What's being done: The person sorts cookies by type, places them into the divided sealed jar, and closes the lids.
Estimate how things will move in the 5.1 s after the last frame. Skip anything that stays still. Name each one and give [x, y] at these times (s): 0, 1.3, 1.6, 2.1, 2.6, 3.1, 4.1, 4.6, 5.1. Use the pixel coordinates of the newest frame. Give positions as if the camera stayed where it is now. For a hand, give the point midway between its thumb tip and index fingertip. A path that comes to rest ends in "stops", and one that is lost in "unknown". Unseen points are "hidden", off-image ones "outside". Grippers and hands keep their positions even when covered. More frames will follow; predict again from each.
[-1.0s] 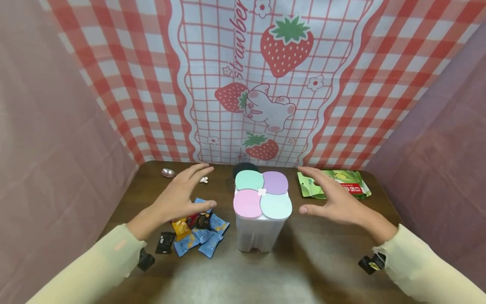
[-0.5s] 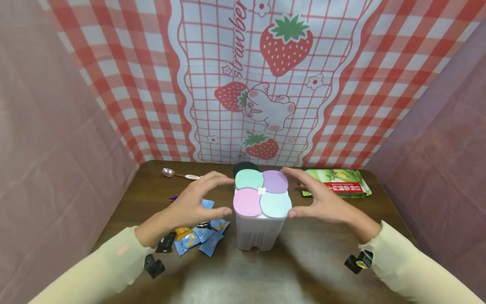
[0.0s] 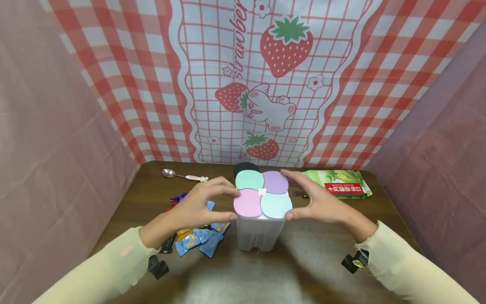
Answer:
pink flip lid of the jar: [248, 203] [249, 204] [250, 200] [253, 192] [256, 192] stops
left hand: [239, 206] [242, 208] [243, 199] [244, 185] [246, 184] [247, 183] [244, 180] [198, 183] [188, 191]
right hand: [282, 192] [281, 193] [278, 194] [279, 194] [280, 194] [280, 191] [267, 202] stops

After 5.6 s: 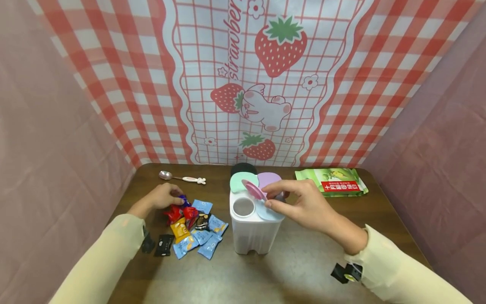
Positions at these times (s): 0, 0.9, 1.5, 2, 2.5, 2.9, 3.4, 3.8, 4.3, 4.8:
purple wrapped snack: [183, 201] [179, 196] [190, 181] [214, 182] [233, 198] [240, 202] [243, 201] stops
left hand: [184, 198] [181, 194] [193, 180] [214, 180] [232, 193] [240, 197] [244, 203] [246, 205] stops

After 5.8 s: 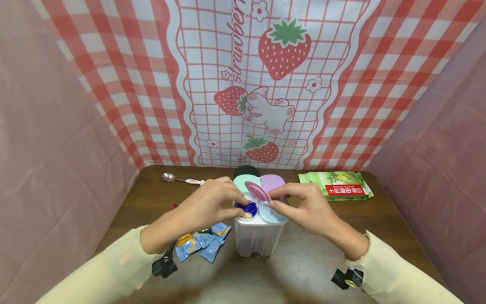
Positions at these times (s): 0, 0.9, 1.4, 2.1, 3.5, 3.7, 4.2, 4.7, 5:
purple wrapped snack: [248, 209] [246, 240] stops
red wrapped snack: [177, 217] [177, 217] [177, 217] [178, 214] [173, 211] [176, 204] [199, 191] [223, 188] [236, 193]
left hand: [247, 209] [240, 210] [200, 197] [178, 206] [175, 209] [176, 203] [197, 193] [218, 190] [231, 195]

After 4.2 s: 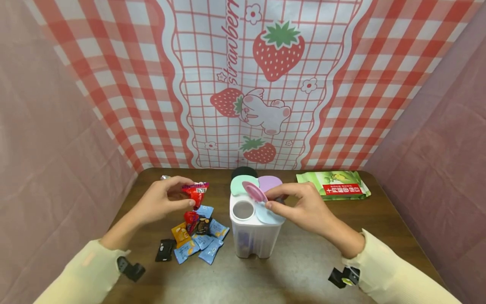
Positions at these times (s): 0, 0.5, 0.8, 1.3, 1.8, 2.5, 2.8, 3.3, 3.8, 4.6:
red wrapped snack: [195, 193] [217, 189] [230, 193] [240, 204] [245, 207] stops
left hand: [195, 194] [215, 191] [227, 196] [239, 206] [242, 210] [242, 212] [242, 218] [243, 213] [240, 215] [244, 204]

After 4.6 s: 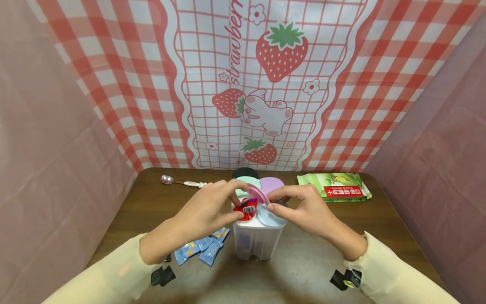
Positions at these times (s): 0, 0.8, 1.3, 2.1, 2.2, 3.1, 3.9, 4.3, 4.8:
red wrapped snack: [246, 209] [246, 211] [246, 211] [247, 239] stops
left hand: [246, 206] [242, 216] [247, 205] [249, 216] [248, 215] [200, 202] [192, 217] stops

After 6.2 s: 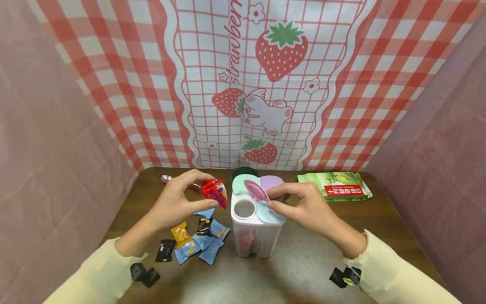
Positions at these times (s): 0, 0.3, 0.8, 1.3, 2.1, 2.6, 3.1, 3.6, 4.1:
red wrapped snack: [215, 193] [226, 194] [241, 203] [243, 205] [245, 208] [246, 210] [243, 232] stops
left hand: [216, 192] [229, 195] [244, 205] [247, 207] [248, 213] [245, 210] [247, 216] [238, 193] [251, 186]

